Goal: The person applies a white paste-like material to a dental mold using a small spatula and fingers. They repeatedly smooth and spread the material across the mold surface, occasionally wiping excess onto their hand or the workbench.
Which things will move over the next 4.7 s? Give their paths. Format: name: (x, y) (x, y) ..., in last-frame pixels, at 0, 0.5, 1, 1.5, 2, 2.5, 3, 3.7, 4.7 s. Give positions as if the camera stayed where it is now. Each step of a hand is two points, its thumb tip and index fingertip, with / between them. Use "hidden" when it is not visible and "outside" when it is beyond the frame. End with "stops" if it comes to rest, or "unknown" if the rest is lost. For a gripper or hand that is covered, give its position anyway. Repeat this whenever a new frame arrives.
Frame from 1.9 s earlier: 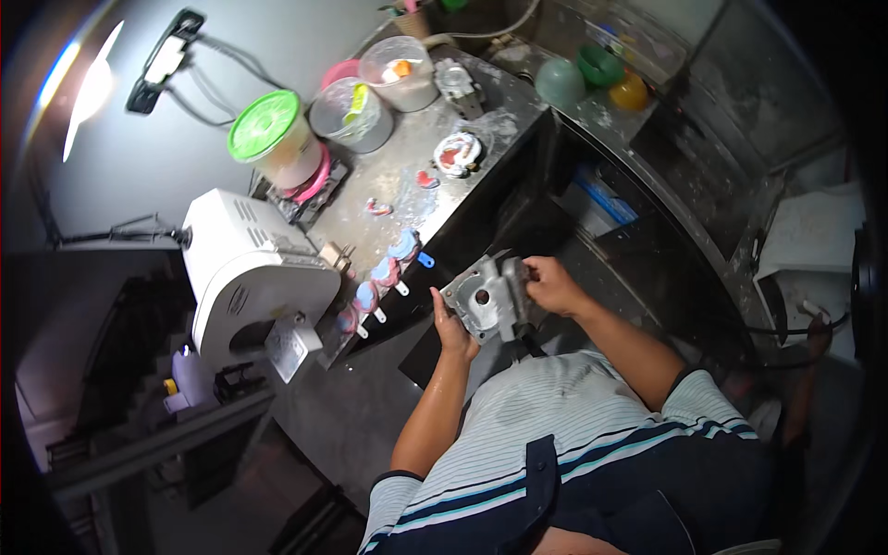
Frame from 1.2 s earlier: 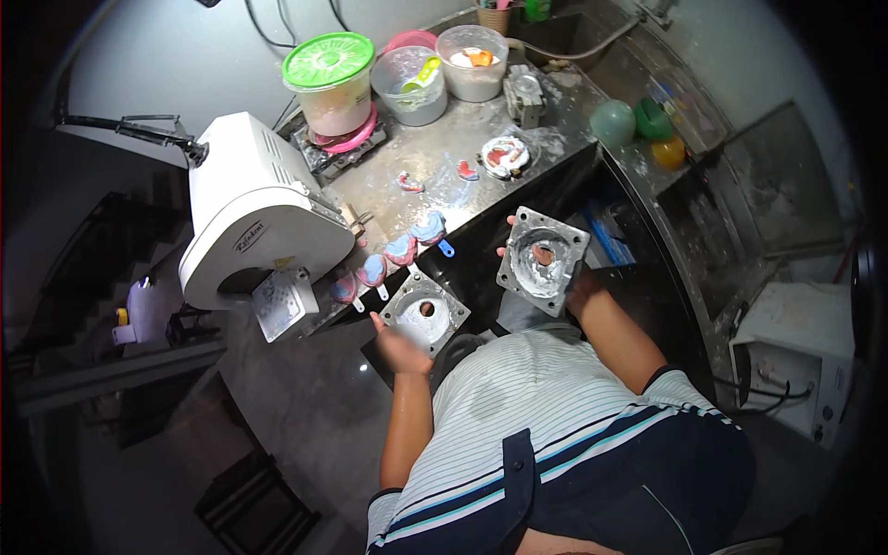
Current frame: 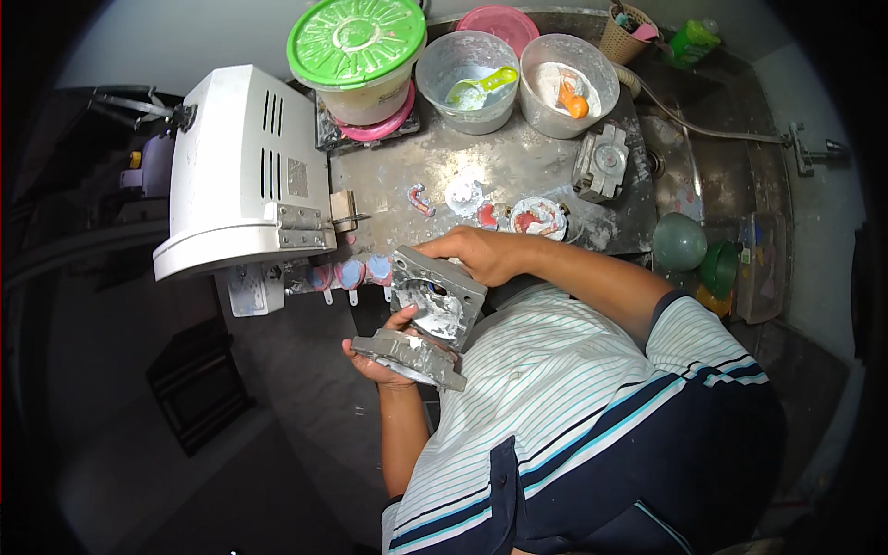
square metal flask half with smooth white-coated cavity: (408, 361) (410, 368) (408, 346) (408, 327) (445, 217) (417, 243) (370, 198) (543, 216) (591, 287)
square metal flask half with rough gray cavity: (436, 296) (430, 298) (428, 278) (433, 256) (472, 177) (468, 186) (473, 181) stops
small red wax denture piece: (487, 216) (463, 205) (440, 194) (410, 175) stops
left hand: (338, 339)/(412, 307) (334, 365)/(402, 312) (338, 339)/(404, 291) (337, 315)/(403, 274) (396, 186)/(436, 184) (361, 222)/(398, 207) (346, 197)/(357, 185) (533, 230)/(533, 196) (533, 245)/(545, 235)
right hand: (446, 285)/(400, 264) (490, 234)/(497, 226) (458, 207)/(450, 199) (431, 204)/(425, 196) (470, 173)/(474, 162) (473, 165)/(486, 149) (502, 191)/(508, 170) (556, 229)/(558, 212) (609, 305)/(611, 298)

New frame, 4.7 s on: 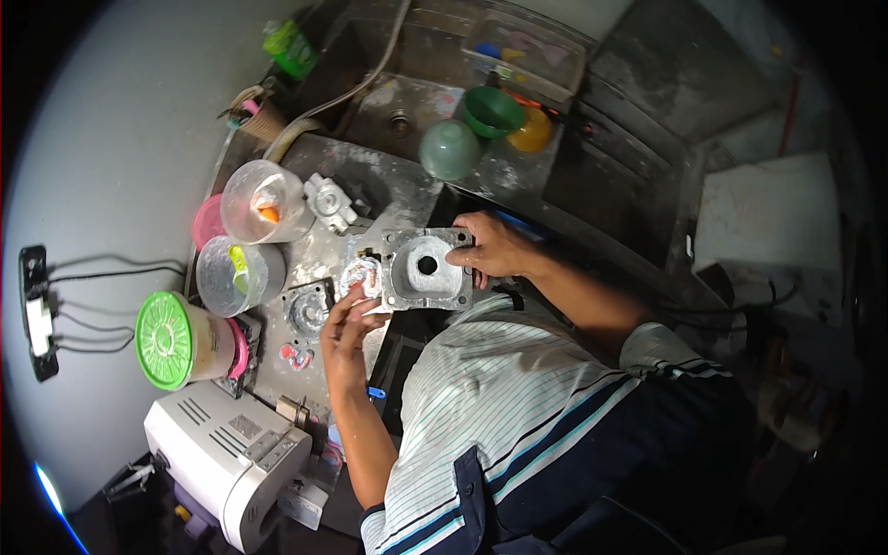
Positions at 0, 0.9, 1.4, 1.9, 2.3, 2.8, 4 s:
square metal flask half with smooth white-coated cavity: (427, 268) (601, 135) hidden hidden hidden hidden hidden
left hand: (356, 311)/(360, 290) (459, 423)/(455, 425) (487, 422)/(480, 422) (482, 428)/(479, 429) (476, 440)/(475, 440) (464, 430)/(463, 430) (463, 428)/(461, 429)
right hand: (450, 259)/(452, 248) (612, 160)/(608, 161) (620, 150)/(617, 163) (474, 252)/(464, 224) (394, 294)/(359, 255) (405, 290)/(370, 254) (409, 304)/(378, 280)

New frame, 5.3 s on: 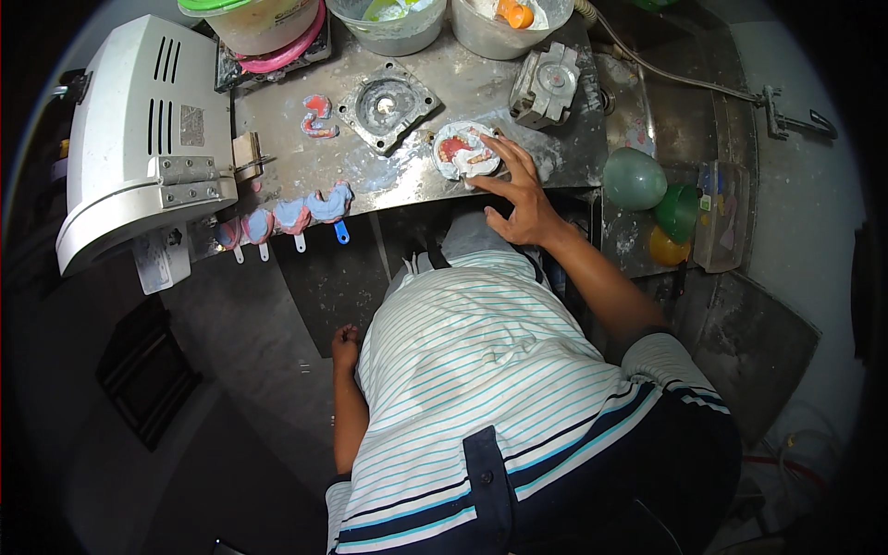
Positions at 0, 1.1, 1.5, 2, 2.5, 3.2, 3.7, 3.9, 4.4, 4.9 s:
left hand: (354, 325)/(350, 322) (359, 325)/(356, 323) (367, 319)/(363, 317) (369, 320)/(366, 316) (328, 248)/(340, 231) (366, 76)/(409, 75) (282, 174)/(301, 150) (291, 186)/(308, 161) (304, 181)/(318, 160) (346, 138)/(350, 126)
right hand: (493, 207)/(471, 172) (481, 178)/(458, 131) (485, 173)/(464, 124) (490, 158)/(480, 111) (466, 221)/(461, 152) (465, 246)/(458, 137) outside outside outside unknown

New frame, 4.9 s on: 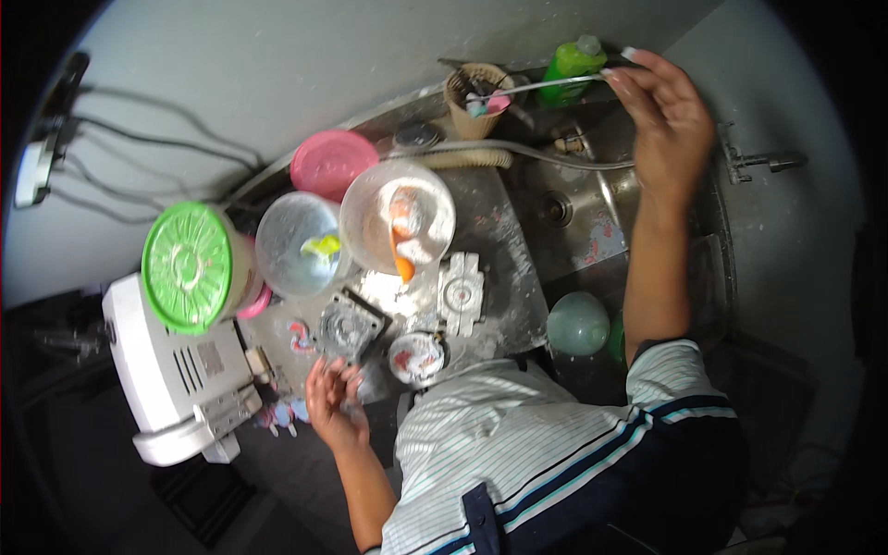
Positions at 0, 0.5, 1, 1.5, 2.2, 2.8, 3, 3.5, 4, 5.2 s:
thin metal spatula: (544, 85) (420, 358) (481, 369) (437, 409) (436, 403) (443, 399) (444, 399) (452, 396) (451, 393) hidden
left hand: (318, 381)/(320, 360) (371, 382)/(390, 378) (427, 407)/(395, 365) (445, 414)/(425, 375) (421, 399)/(405, 365) (408, 389)/(396, 357) (405, 395)/(398, 360) (403, 397)/(403, 370) (413, 399)/(401, 367) (402, 388)/(388, 366)
right hand: (615, 77)/(628, 53) (442, 362)/(435, 341) (469, 369)/(457, 371) (432, 402)/(426, 366) (429, 393)/(426, 357) (435, 385)/(430, 354) (434, 386)/(429, 359) (441, 384)/(435, 363) (439, 379)/(435, 361) (442, 376)/(438, 358)

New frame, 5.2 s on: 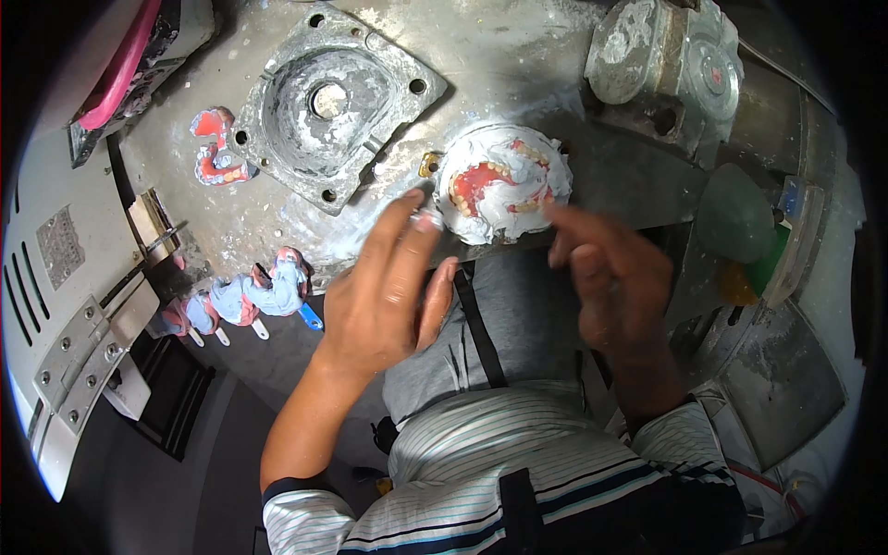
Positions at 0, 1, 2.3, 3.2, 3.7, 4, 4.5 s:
round dental mold with white plaster and red wax dentures: (504, 182) (473, 217) (451, 197) (455, 195) (460, 193) (460, 193) (436, 196)
thin metal spatula: hidden hidden (599, 179) (626, 238) (509, 318) (446, 366) (565, 271)
left hand: (442, 263)/(430, 213) (452, 275)/(373, 198) (411, 254)/(370, 172) (411, 251)/(362, 166) (296, 411)/(316, 297) (228, 277)/(316, 207) (389, 245)/(343, 202)
right hand: (568, 253)/(557, 208) (569, 226)/(564, 161) (575, 182)/(553, 169) (559, 228)/(555, 217) (550, 347)/(528, 316) (478, 398)/(469, 373) (562, 272)/(553, 245)

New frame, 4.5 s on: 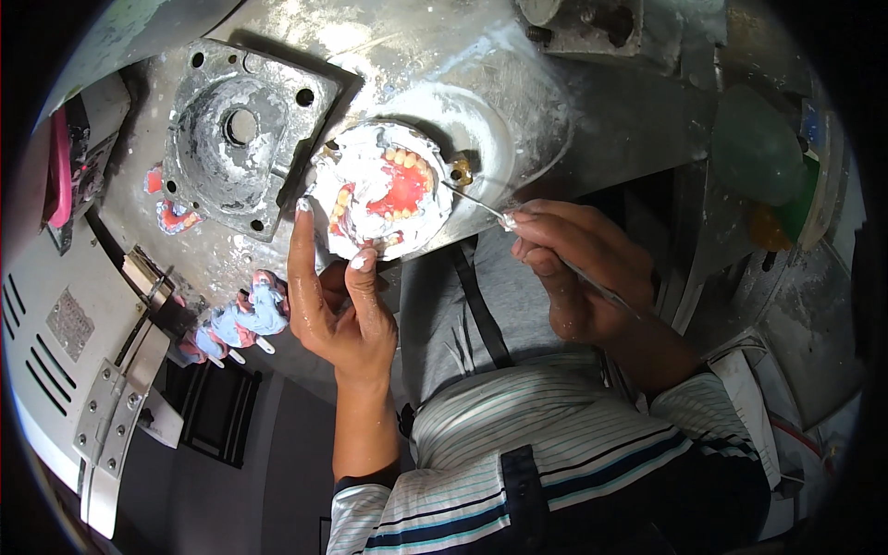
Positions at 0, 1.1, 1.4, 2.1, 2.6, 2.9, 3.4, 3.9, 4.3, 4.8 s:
round dental mold with white plaster and red wax dentures: (380, 190) (389, 191) (389, 191) (397, 191) (399, 193) (404, 189) (404, 189) (408, 186) stops
thin metal spatula: (544, 248) (507, 274) (538, 250) (534, 244) (531, 251) (515, 264) (491, 310) (516, 269) (526, 243) (519, 266)
left hand: (353, 248)/(296, 216) (223, 346)/(262, 272) (299, 274)/(301, 245) (351, 265)/(345, 245) (353, 274)/(350, 248) (307, 326)/(309, 292) (219, 344)/(258, 274) (398, 274)/(352, 231) (433, 269)/(317, 210) (430, 272)/(311, 203)
right hand: (541, 250)/(525, 218) (521, 311)/(507, 284) (538, 271)/(526, 240) (533, 259)/(521, 229) (529, 262)/(511, 236) (533, 278)/(512, 251) (518, 361)/(504, 330) (511, 288)/(493, 244) (456, 272)/(446, 227) (441, 273)/(434, 234)

